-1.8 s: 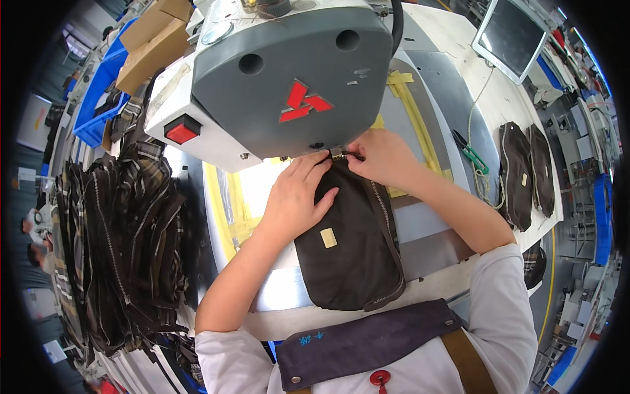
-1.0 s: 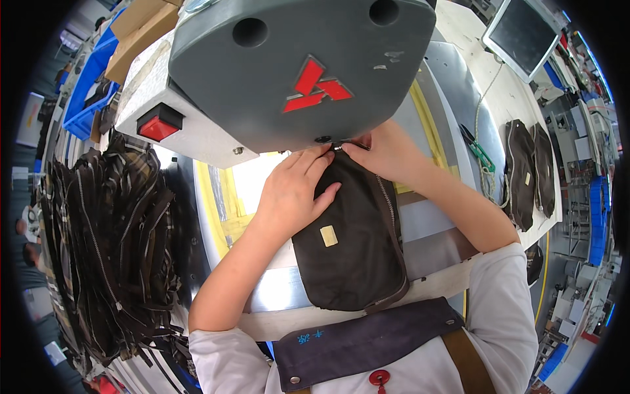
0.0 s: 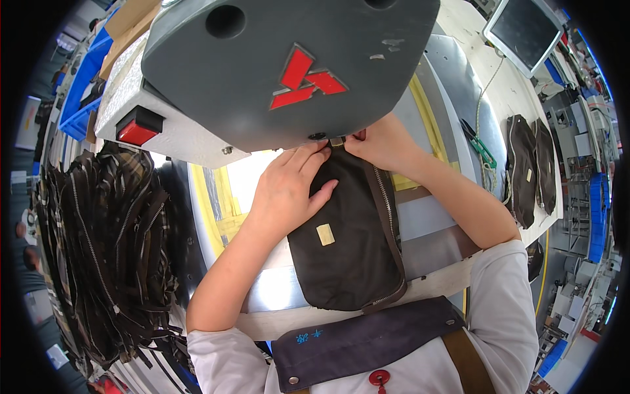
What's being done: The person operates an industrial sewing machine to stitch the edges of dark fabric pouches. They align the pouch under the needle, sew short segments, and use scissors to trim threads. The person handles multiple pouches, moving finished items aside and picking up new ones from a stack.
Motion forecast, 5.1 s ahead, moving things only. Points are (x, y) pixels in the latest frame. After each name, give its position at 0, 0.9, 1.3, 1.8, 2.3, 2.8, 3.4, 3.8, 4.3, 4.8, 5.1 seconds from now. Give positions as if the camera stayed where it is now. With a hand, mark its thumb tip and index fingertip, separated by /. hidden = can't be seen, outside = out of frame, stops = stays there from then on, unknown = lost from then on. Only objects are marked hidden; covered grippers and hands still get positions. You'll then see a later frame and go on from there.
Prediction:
dark zippered fabric pouch: (348, 234) (348, 233) (348, 234) (348, 234) (348, 232) (348, 224) (353, 231) (353, 231) (353, 231) (351, 221) (350, 222)
right hand: (352, 140)/(345, 135) (356, 160)/(341, 141) (356, 162)/(341, 142) (356, 162)/(342, 143) (357, 162)/(341, 142) (353, 150)/(343, 137) (358, 157)/(342, 139) (360, 159)/(343, 141) (360, 160)/(344, 141) (358, 151)/(346, 136) (357, 152)/(345, 137)

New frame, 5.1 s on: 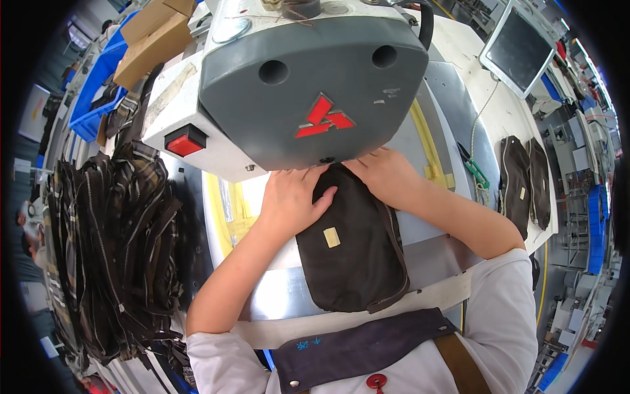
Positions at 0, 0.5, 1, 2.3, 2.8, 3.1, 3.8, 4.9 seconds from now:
dark zippered fabric pouch: (351, 238) (331, 250) (341, 286) (339, 287) (339, 294) (336, 291) (332, 258) (354, 265)
green thread snips: (472, 166) (472, 166) (470, 165) (384, 179) (409, 147) (433, 150) stops
left hand: (329, 189)/(326, 165) (301, 172)/(291, 164) (331, 235)/(330, 225) (337, 230)/(336, 225) (342, 245)/(336, 249) (330, 235)/(325, 245) (309, 236)/(296, 230) (327, 205)/(324, 200)
right hand: (360, 174)/(349, 160) (342, 190)/(337, 176) (470, 169)/(472, 157) (379, 190)/(386, 176) (403, 155)/(410, 146) (376, 286)/(366, 249) (368, 221)/(363, 206) (342, 193)/(337, 185)

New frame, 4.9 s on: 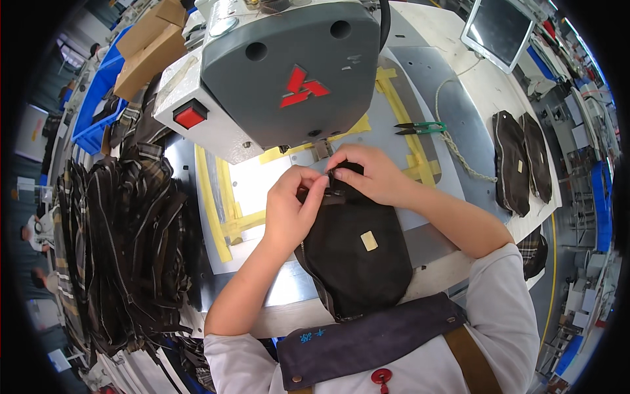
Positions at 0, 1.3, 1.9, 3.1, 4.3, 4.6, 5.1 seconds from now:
dark zippered fabric pouch: (354, 243) (351, 248) (354, 247) (357, 248) (360, 255) (359, 251) (358, 247)
left hand: (324, 187)/(320, 183) (311, 179)/(309, 177) (322, 188)/(320, 181) (322, 193)/(320, 184) (325, 194)/(322, 184) (330, 194)/(322, 190) (331, 190)/(322, 185)
right hand: (337, 174)/(332, 167) (344, 197)/(339, 193) (346, 184)/(341, 178) (335, 190)/(334, 184) (336, 197)/(337, 190) (337, 191)/(340, 182) (335, 183)/(340, 176)

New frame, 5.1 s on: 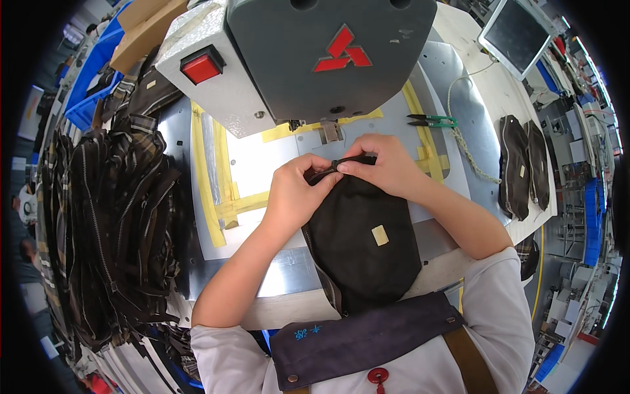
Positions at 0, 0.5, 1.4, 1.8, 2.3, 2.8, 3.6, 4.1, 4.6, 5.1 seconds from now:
dark zippered fabric pouch: (361, 237) (353, 240) (353, 241) (356, 242) (356, 244) (350, 240) (350, 240) (350, 229) (357, 211) (355, 212)
left hand: (336, 175)/(327, 170) (336, 178)/(326, 176) (334, 176)/(324, 172) (326, 182)/(325, 174) (331, 181)/(331, 173) (337, 185)/(328, 185) (336, 181)/(327, 181) (312, 155)/(307, 154) (317, 134)/(307, 134) (314, 142)/(319, 135)
right hand: (342, 169)/(347, 161) (340, 171)/(341, 162) (343, 175)/(347, 165) (350, 180)/(348, 177) (350, 180)/(347, 172) (341, 174)/(344, 168) (342, 172)/(347, 170) (333, 149)/(340, 147) (337, 130)/(345, 129) (335, 129)/(342, 125)

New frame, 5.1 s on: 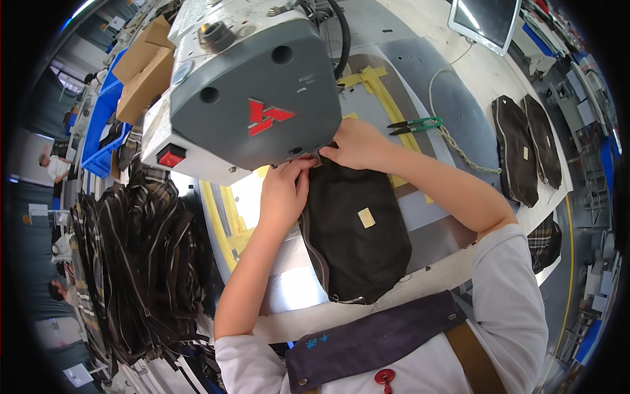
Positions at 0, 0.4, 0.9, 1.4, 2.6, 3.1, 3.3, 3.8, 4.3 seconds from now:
left hand: (305, 169)/(310, 161) (304, 173)/(312, 163) (301, 181)/(315, 165) (305, 182)/(316, 166) (320, 179)/(324, 160) (320, 180)/(324, 161) (320, 180)/(325, 160) (318, 183)/(323, 162) (314, 186)/(318, 163)
right hand: (325, 152)/(332, 147) (324, 153)/(330, 151) (323, 155)/(329, 150) (325, 155)/(332, 149) (337, 134)/(341, 129) (330, 148)/(332, 138) (338, 152)/(335, 145) (343, 165)/(334, 155) (342, 169)/(333, 156)

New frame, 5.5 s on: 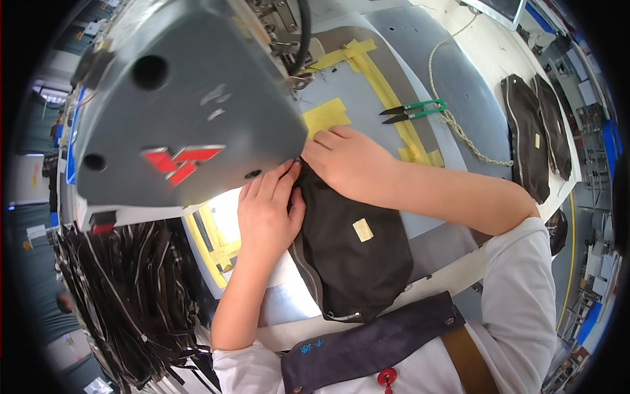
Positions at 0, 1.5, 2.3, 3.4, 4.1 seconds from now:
right hand: (325, 171)/(317, 158) (328, 156)/(317, 143) (332, 163)/(318, 146) (328, 164)/(315, 148) (329, 158)/(314, 143)

